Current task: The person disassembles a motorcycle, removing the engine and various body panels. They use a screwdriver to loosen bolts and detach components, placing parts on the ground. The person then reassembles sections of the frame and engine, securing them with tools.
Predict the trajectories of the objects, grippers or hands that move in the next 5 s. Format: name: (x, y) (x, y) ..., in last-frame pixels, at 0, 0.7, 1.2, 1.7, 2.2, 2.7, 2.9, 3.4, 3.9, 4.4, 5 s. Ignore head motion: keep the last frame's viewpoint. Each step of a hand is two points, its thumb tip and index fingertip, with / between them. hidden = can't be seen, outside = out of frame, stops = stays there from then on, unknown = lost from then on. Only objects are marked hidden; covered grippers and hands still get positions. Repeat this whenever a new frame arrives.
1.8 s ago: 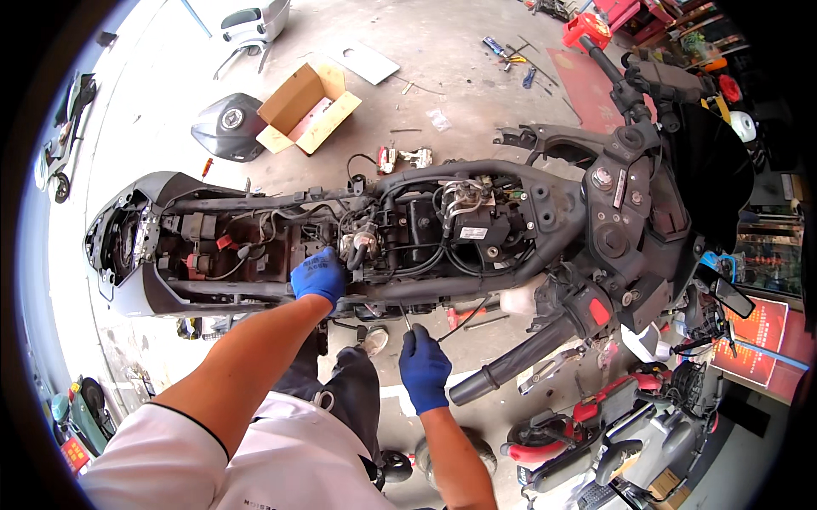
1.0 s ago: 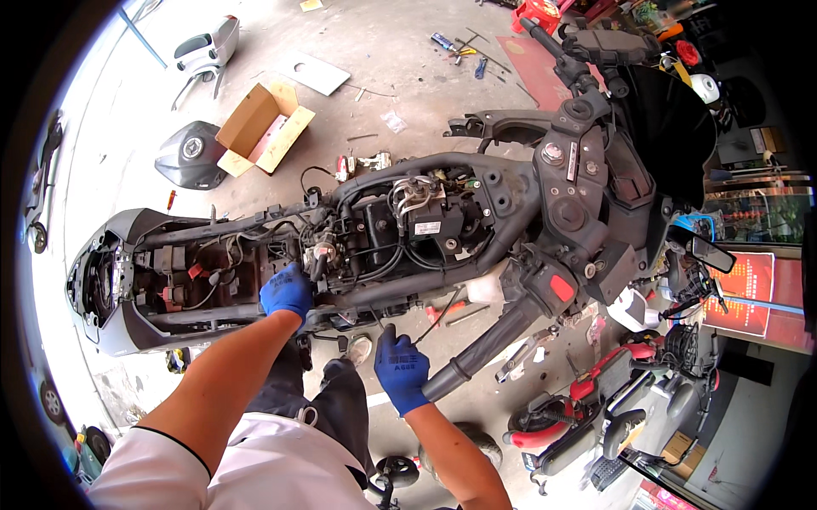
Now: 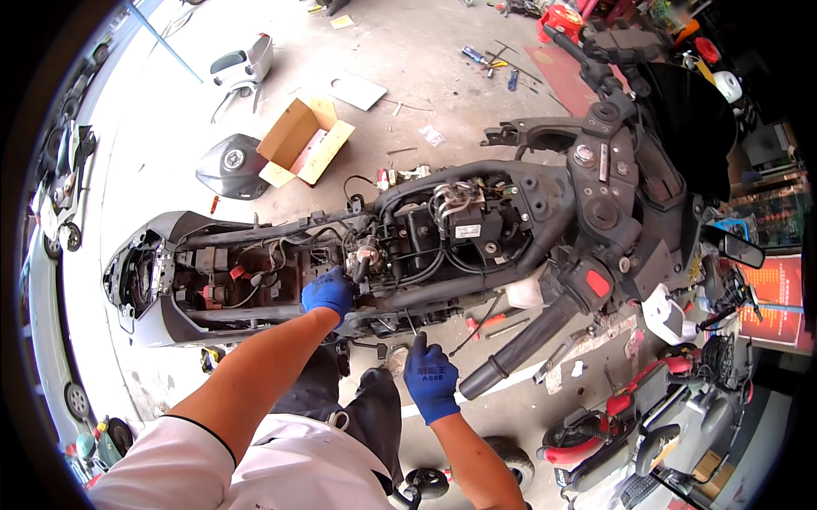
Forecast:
right hand: (414, 350)/(425, 336) (431, 341)/(424, 342) (429, 344)/(423, 346) (436, 339)/(432, 341) (437, 337)/(430, 342) (433, 336)/(423, 340) (428, 338)/(436, 334) (427, 341)/(435, 335) (446, 333)/(441, 334) (445, 340)/(433, 342) (431, 340)/(439, 334)

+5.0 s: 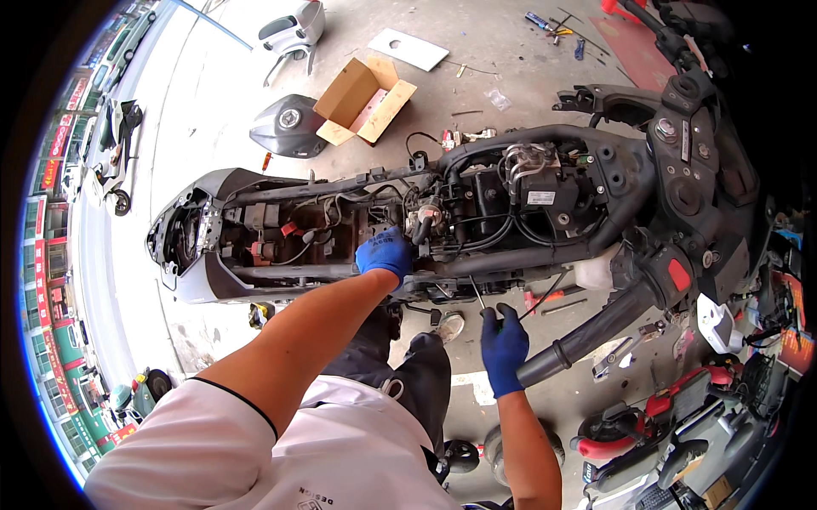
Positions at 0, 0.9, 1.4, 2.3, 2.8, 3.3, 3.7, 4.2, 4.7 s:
right hand: (490, 313)/(498, 307) (490, 312)/(481, 314) (499, 303)/(489, 307) (482, 316)/(484, 311) (479, 317)/(488, 305) (476, 318)/(487, 306) (497, 304)/(503, 298) (487, 311)/(478, 315) (487, 306)/(487, 311)

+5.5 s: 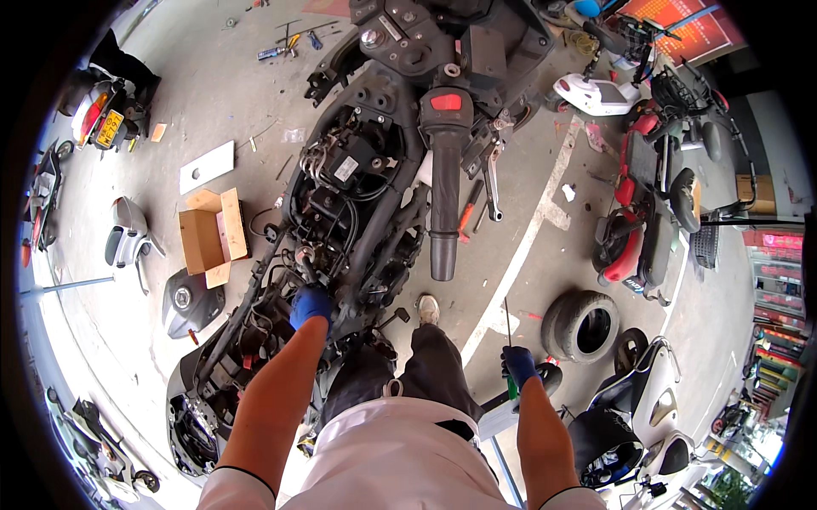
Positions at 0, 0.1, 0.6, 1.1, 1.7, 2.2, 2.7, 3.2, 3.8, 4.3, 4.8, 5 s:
green-handled screwdriver: (509, 344) (505, 345) (533, 327) (501, 272) (478, 257) hidden hidden hidden (422, 235) stops
black clutch cable: (445, 221) (445, 221) (445, 221) (445, 221) (445, 221) hidden hidden hidden (445, 200) (440, 215) (417, 244) (412, 241)
left hand: (322, 290)/(317, 293) (324, 286)/(319, 290) (329, 285)/(326, 285) (309, 302)/(305, 305) (285, 321)/(280, 325) (301, 317)/(297, 318) (312, 287)/(305, 280) (287, 289)/(279, 289) (273, 297)/(262, 301) (354, 297)/(346, 296) (402, 269)/(392, 265) (382, 267)/(377, 258)
right hand: (503, 351)/(502, 357) (497, 353)/(496, 358) (521, 343)/(522, 345) (502, 270)/(501, 274) (479, 248)/(480, 243) (445, 218)/(449, 218) (447, 186)/(443, 181) (434, 185)/(423, 176) (436, 207)/(433, 205) (431, 218)/(430, 222) (412, 222)/(401, 227) (406, 226)/(396, 229)

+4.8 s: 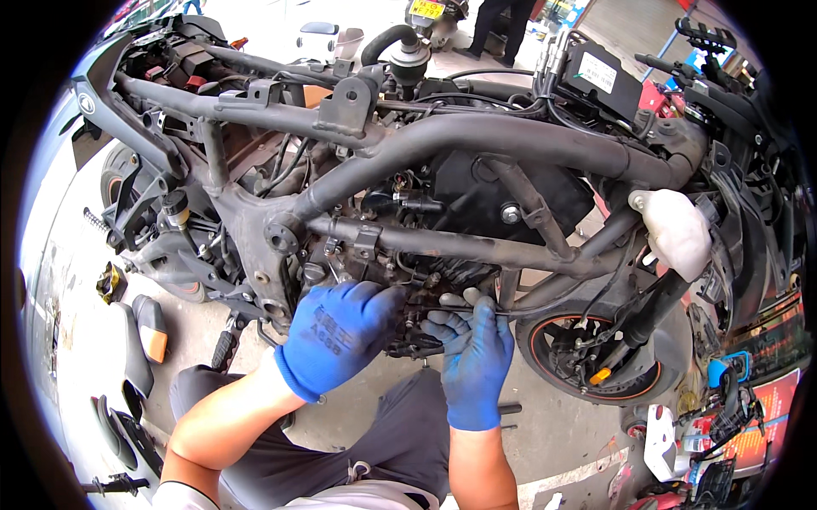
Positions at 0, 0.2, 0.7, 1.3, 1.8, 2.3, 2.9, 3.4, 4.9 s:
black clutch cable: (483, 311) (475, 304) (496, 364) (488, 310) (481, 302) (405, 290) (429, 292) (424, 292) (439, 281)
left hand: (397, 320)/(401, 294) (380, 285)/(396, 267) (408, 366)/(427, 342) (438, 332)/(449, 290) (392, 309)/(396, 287) (375, 298)/(386, 268) (399, 304)/(410, 281) (398, 295)/(393, 280) (382, 280)/(387, 254)
right hand: (491, 302)/(468, 292) (478, 297)/(459, 287) (521, 354)/(509, 351) (539, 305)/(515, 303) (545, 319)/(529, 308) (407, 303)/(416, 279) (432, 306)/(436, 291) (438, 306)/(437, 288) (452, 286)/(455, 273)

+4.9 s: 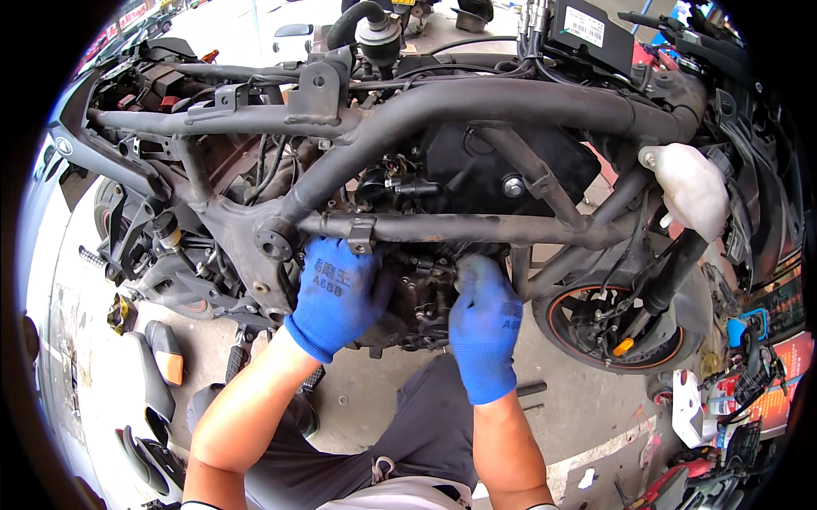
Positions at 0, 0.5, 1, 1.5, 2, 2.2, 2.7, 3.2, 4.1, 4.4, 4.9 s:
black clutch cable: (447, 268) (471, 278) (469, 266) (396, 261) (493, 280) (492, 279) (489, 280) (488, 279) (489, 278) (489, 280) (430, 264)
left hand: (387, 274)/(388, 247) (374, 277)/(376, 256) (371, 273)/(379, 252) (376, 269)/(380, 248) (371, 273)/(359, 263) (372, 270)/(356, 250) (363, 291)/(327, 243) (359, 267)/(350, 250) (358, 254)/(361, 240) (359, 270)/(349, 253) (367, 274)/(359, 250)
right hand: (461, 272)/(462, 257) (489, 284)/(470, 283) (462, 263)/(450, 268) (408, 275)/(414, 251) (392, 269)/(389, 241) (395, 266)/(389, 239) (391, 267)/(388, 241) (391, 265)/(387, 238) (388, 263)/(386, 231) (388, 262)/(386, 238) (438, 279)/(442, 247)

